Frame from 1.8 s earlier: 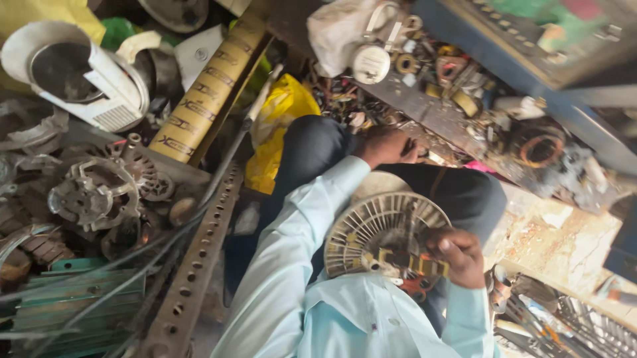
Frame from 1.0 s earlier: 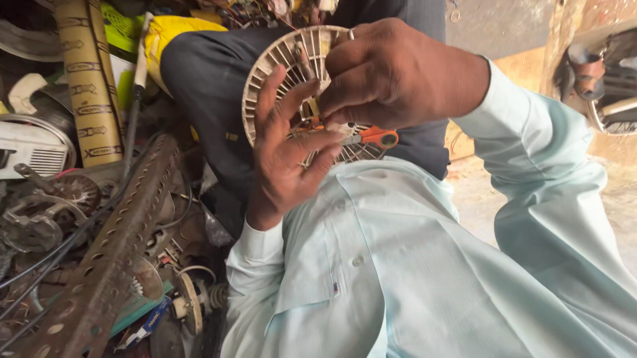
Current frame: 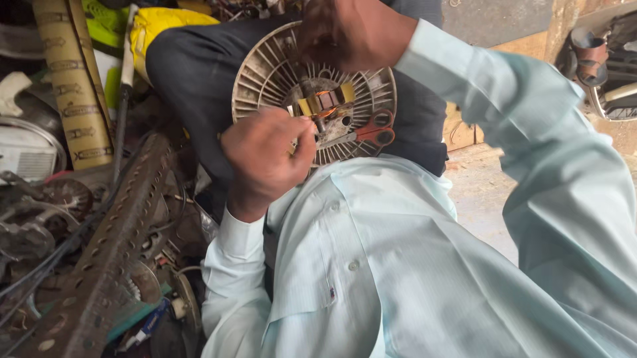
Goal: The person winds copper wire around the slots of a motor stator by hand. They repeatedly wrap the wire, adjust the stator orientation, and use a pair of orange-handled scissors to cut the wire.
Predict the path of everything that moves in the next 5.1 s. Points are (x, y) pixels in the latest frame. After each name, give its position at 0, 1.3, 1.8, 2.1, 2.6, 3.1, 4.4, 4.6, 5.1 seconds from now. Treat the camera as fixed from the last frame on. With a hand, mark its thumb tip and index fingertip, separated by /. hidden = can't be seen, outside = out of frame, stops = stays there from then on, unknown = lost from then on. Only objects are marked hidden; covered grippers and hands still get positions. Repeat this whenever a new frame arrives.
thin copper wire: (311, 85) (337, 109) (344, 46) (357, 66) (334, 118) (336, 78) (344, 86) (339, 93) (325, 110)
left hand: (327, 146)/(317, 139) (301, 134)/(297, 122) (325, 56)/(308, 58) (338, 58)/(317, 59) (316, 82)/(310, 76) (327, 70)/(313, 62) (334, 76)/(322, 65) (328, 106)/(321, 100) (320, 91)/(310, 80)
right hand: (316, 72)/(302, 67) (382, 95)/(372, 84) (379, 20)/(383, 11) unknown

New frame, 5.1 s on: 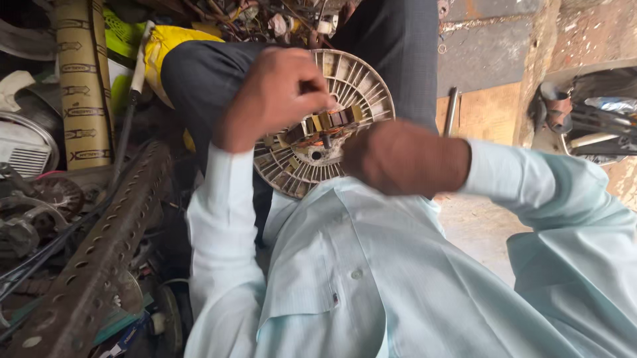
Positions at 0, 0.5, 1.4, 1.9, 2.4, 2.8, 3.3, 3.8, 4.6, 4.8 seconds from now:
thin copper wire: (336, 124) (338, 87) (337, 140) (337, 143) (339, 110) (329, 73) (327, 100) (329, 130) (328, 75) (343, 108)
left hand: (333, 107)/(324, 96) (333, 85)/(321, 77) (345, 154)/(343, 154) (333, 123)/(333, 116) (332, 96)/(323, 83) (335, 104)/(316, 105) (335, 139)/(323, 138) (341, 139)/(331, 135) (318, 107)/(305, 103) (335, 91)/(326, 80)
right hand: (366, 157)/(369, 154) (367, 77)/(363, 74) (354, 124)/(340, 121) (370, 158)/(370, 153) (373, 136)/(353, 133) (342, 69)/(341, 66) (331, 84)/(324, 76) (357, 138)/(343, 130) (341, 62)/(337, 53) (369, 135)/(369, 127)

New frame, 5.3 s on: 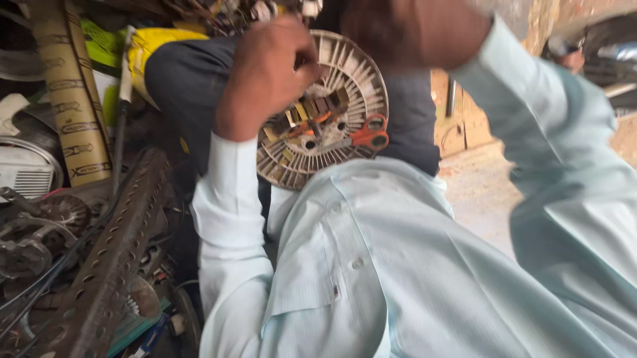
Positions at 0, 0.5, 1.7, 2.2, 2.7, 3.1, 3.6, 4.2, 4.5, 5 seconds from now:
thin copper wire: (333, 58) (318, 54) (305, 51) (314, 81) (318, 88) (321, 94) (337, 40) (342, 50) (324, 114) (317, 116)
left hand: (322, 63)/(306, 55) (322, 89)/(300, 87) (300, 88)/(291, 88) (316, 128)/(310, 126) (317, 111)/(310, 111) (314, 73)/(305, 60) (316, 65)/(297, 63) (324, 67)/(310, 59) (320, 113)/(313, 112) (316, 101)/(307, 93)
right hand: (349, 74)/(333, 65) (334, 37)/(326, 31) (323, 29)/(316, 17) (320, 70)/(307, 63) (344, 125)/(341, 121) (350, 114)/(342, 107) (332, 47)/(328, 38) (354, 75)/(351, 60) (343, 110)/(334, 106) (359, 147)/(353, 142)

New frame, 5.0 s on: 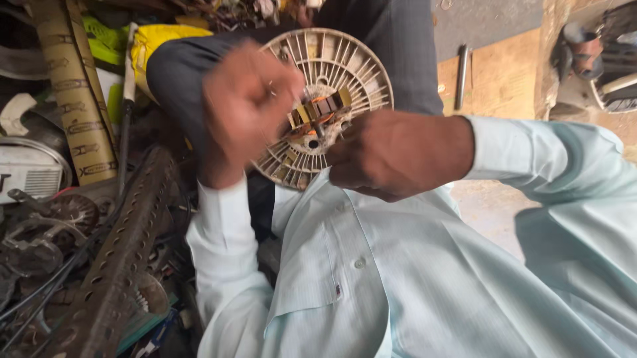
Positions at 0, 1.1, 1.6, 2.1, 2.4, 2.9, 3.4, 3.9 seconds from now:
motor stator with shaft and copper coils: (320, 108) (320, 108) (320, 108) (320, 108) (320, 108) (314, 116) (314, 149) (321, 130)
thin copper wire: (317, 127) (328, 99) (332, 66) (308, 68) (318, 133) (316, 63) (320, 96) (311, 99)
left hand: (316, 112)/(306, 104) (325, 79)/(313, 69) (322, 87)/(310, 80) (312, 96)/(295, 100) (314, 122)/(310, 112) (310, 133)/(286, 92) (301, 143)/(263, 105) (308, 112)/(302, 107)
right hand: (359, 158)/(353, 152) (370, 123)/(363, 121) (342, 77)/(337, 68) (324, 43)/(314, 41) (356, 154)/(350, 148) (340, 18)/(339, 25) (331, 107)/(302, 98) (324, 93)/(308, 89)

